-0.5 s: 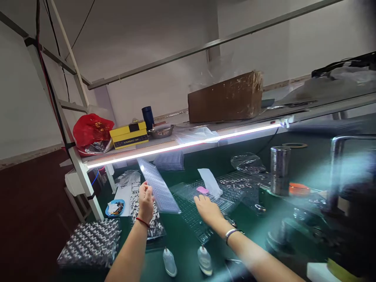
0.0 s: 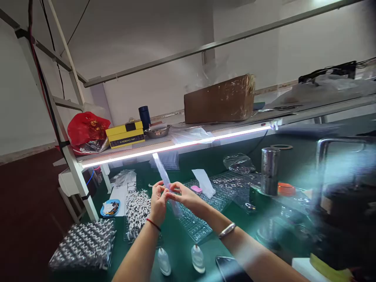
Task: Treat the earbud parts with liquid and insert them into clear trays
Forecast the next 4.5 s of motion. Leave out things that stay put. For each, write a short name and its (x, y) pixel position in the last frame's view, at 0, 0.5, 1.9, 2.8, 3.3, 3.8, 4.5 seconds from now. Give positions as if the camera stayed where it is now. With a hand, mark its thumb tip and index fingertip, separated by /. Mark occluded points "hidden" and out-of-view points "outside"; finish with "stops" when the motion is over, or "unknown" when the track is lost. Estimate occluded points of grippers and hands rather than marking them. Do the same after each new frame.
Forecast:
clear plastic tray: (166, 183) (159, 188) (169, 187) (161, 192) (164, 187) (141, 194) outside
clear plastic tray: hidden (177, 182) (213, 196) hidden hidden hidden hidden
clear plastic tray: hidden hidden hidden (209, 195) (211, 202) stops
clear plastic tray: hidden hidden hidden hidden hidden (200, 174) (211, 208)
left hand: (166, 188)/(166, 188) (149, 184)/(152, 183) (170, 192)/(169, 190) (155, 190)/(156, 191) (166, 193)/(165, 196) (121, 199)/(124, 201) outside
right hand: (166, 191)/(164, 187) (182, 182)/(180, 179) (172, 195)/(168, 192) (181, 193)/(181, 188) (166, 198)/(163, 193) (190, 185)/(191, 180) unknown

